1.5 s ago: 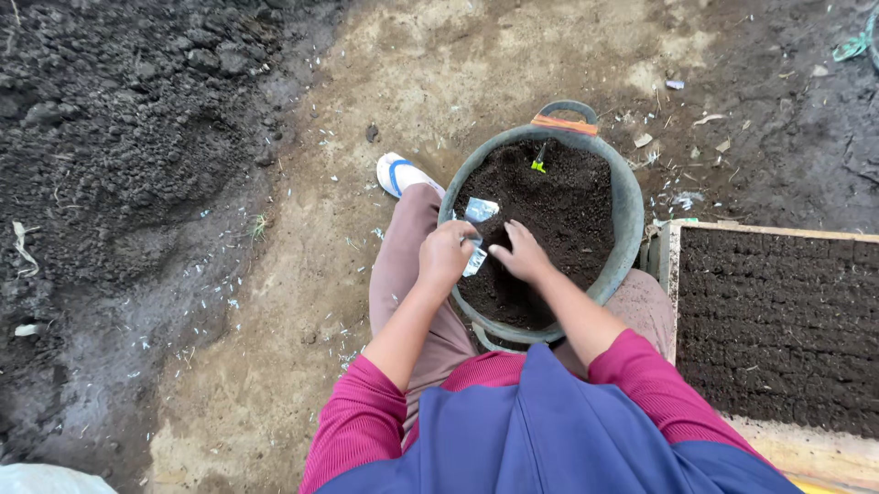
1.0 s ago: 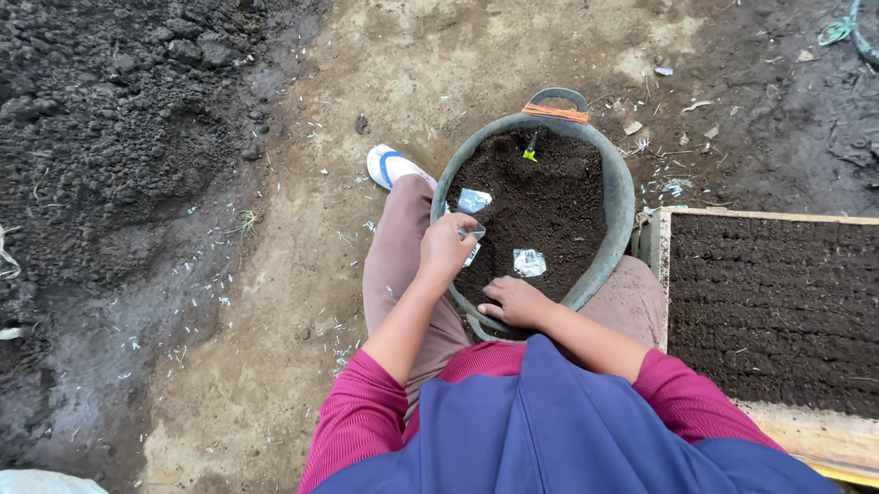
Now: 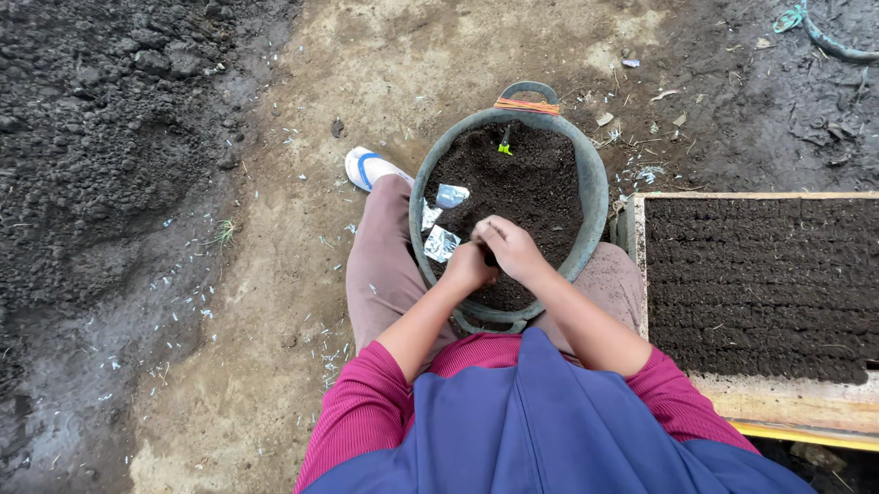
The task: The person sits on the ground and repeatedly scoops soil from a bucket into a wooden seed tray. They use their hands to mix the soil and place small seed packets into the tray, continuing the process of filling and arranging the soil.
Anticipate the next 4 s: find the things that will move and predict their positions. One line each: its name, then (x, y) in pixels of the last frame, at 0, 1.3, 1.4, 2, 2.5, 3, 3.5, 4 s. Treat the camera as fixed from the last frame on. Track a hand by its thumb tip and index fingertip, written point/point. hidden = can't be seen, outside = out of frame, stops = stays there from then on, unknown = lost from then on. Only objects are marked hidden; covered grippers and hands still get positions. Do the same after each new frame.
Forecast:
small clear plastic seedling bag: (488, 255) outside outside hidden hidden hidden hidden hidden
small clear plastic seedling bag: (511, 245) (511, 245) (511, 245) (511, 245) (496, 245) (501, 268) (496, 254) (489, 239)
left hand: (497, 275)/(486, 271) (680, 294)/(694, 286) (619, 254)/(626, 246) (507, 243)/(491, 233) (498, 238)/(498, 227) (499, 255)/(498, 251) (488, 248)/(489, 250) (482, 243)/(490, 235)
right hand: (475, 225)/(471, 233) outside (872, 371)/outside (842, 294)/(863, 293) (505, 242)/(505, 238) (506, 253)/(505, 247) (493, 270)/(503, 266) (499, 298)/(503, 281)

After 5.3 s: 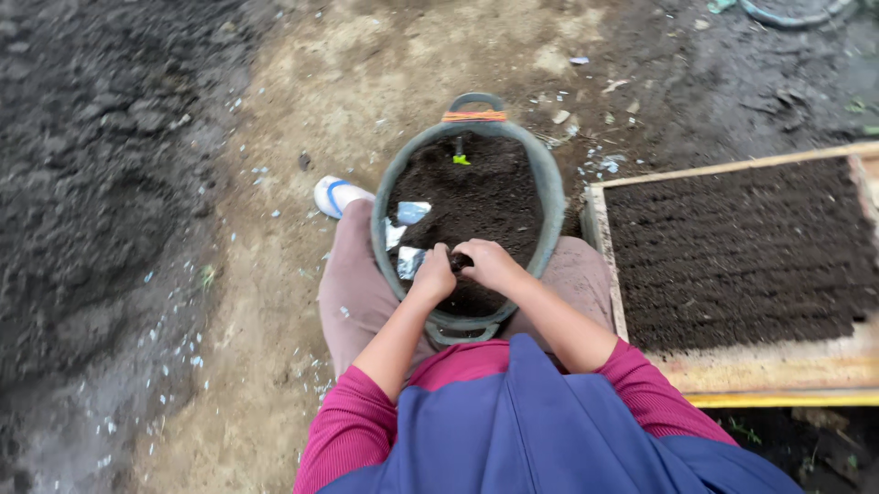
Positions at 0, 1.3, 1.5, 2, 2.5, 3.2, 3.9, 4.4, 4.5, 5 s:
small clear plastic seedling bag: (409, 262) hidden hidden (463, 258) (460, 272) (439, 243) (458, 255) (455, 255) (455, 252) (676, 254)
left hand: (448, 275)/(446, 256) (420, 244)/(417, 243) (459, 250)/(451, 234) (459, 262)/(457, 250) (454, 267)/(450, 269) (430, 244)/(434, 238) (462, 275)/(450, 266) (447, 262)/(448, 245) (441, 261)/(437, 245) (609, 273)/(618, 256)
right hand: (462, 270)/(455, 253) (835, 278)/(857, 282) (620, 212)/(630, 200) (465, 261)/(466, 260) (462, 277)/(462, 273) (448, 297)/(453, 279) (456, 209)/(449, 227) (453, 276)/(440, 236) (447, 267)/(444, 244) (684, 262)/(689, 244)

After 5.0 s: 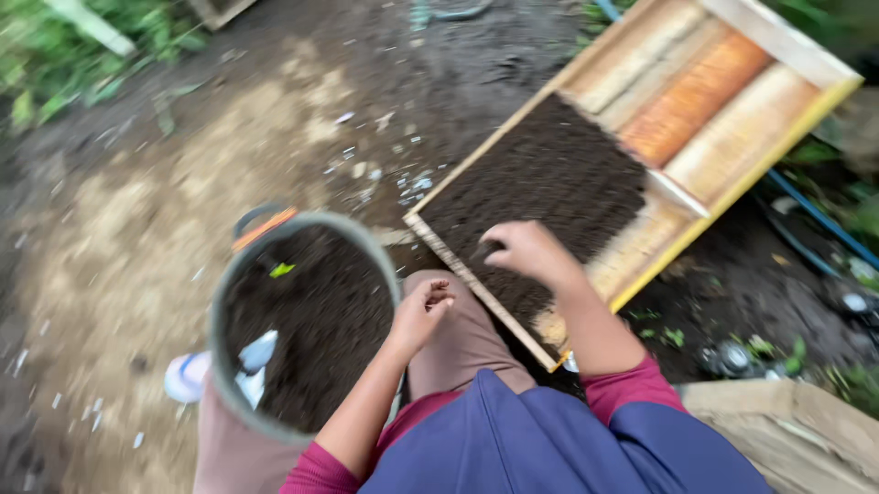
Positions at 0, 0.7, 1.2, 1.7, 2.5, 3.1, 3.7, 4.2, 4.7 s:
small clear plastic seedling bag: (250, 387) (250, 387) (250, 387) (269, 361) (337, 380) (262, 412) (333, 366) (322, 367) (322, 367)
left hand: (448, 302)/(447, 283) (304, 362)/(299, 352) (220, 383)/(215, 377) (263, 366)/(241, 368) (323, 375)/(322, 377) (245, 428)/(250, 416) (328, 379)/(330, 371) (344, 379)/(330, 370) (321, 391)/(304, 374)
right hand: (489, 259)/(485, 242) (615, 195)/(617, 206) (552, 180)/(569, 182) (356, 283)/(337, 270) (337, 367)/(336, 373) (283, 413)/(256, 409) (310, 343)/(312, 345) (271, 351)/(287, 372) (321, 381)/(307, 367)

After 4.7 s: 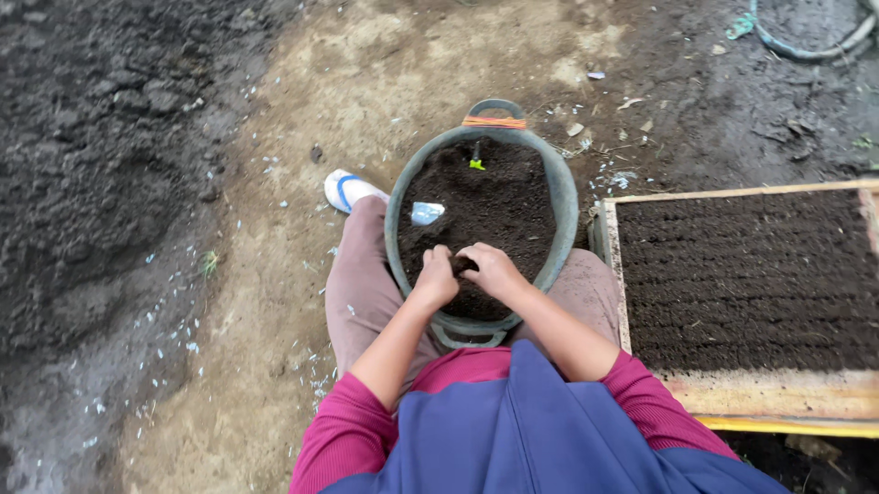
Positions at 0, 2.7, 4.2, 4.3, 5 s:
left hand: (451, 281)/(447, 258) (411, 200)/(409, 203) (443, 277)/(447, 257) (452, 266)/(446, 260) (452, 250)/(459, 242)
right hand: (461, 275)/(459, 256) (875, 305)/(869, 307) (463, 257)/(464, 252) (467, 268)/(466, 262) (469, 300)/(477, 279)

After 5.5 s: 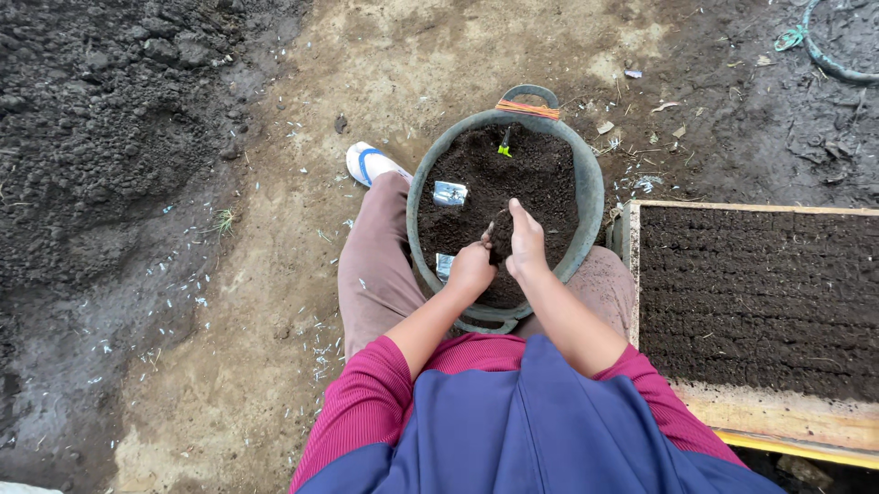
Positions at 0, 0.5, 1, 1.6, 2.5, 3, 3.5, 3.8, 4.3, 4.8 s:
small clear plastic seedling bag: (490, 252) (487, 246) (483, 251) (482, 258) (479, 246) (541, 231) outside outside outside outside
left hand: (491, 266)/(488, 258) (493, 261)/(489, 251) (484, 274)/(486, 251) (493, 270)/(491, 256) (491, 260)/(483, 244) (536, 253)/(537, 231) (631, 261)/(636, 253) (638, 259)/(642, 250) (640, 259)/(644, 251) (624, 257)/(629, 250)
right hand: (511, 200)/(500, 218) (486, 231)/(481, 223) (485, 260)/(482, 241) (483, 282)/(491, 265) (489, 254)/(486, 238) (543, 242)/(544, 223) outside outside outside outside

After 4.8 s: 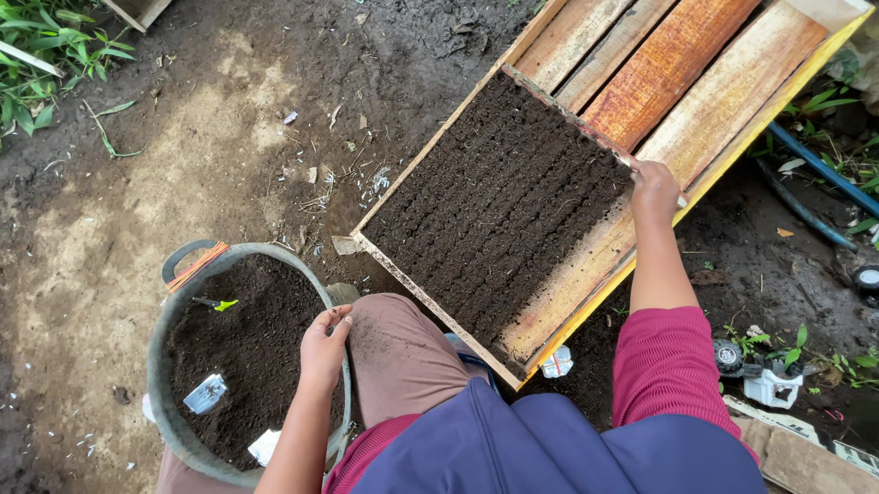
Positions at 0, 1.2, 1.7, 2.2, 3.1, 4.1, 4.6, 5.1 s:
small clear plastic seedling bag: hidden hidden hidden hidden (259, 425) (235, 437) (273, 412) (248, 425)
left hand: (350, 320)/(352, 308) (309, 344)/(308, 330) (293, 360)/(291, 346) (197, 456)/(192, 443) (242, 438)/(237, 433) (225, 440)/(231, 433) (271, 418)/(270, 410) (274, 430)/(273, 428)
right hand: (631, 174)/(632, 166) (613, 193)/(626, 183) (524, 288)/(539, 288) (504, 288)/(514, 302) (266, 420)/(269, 413) (254, 390)/(232, 390) (262, 398)/(273, 399) (202, 399)/(215, 423)

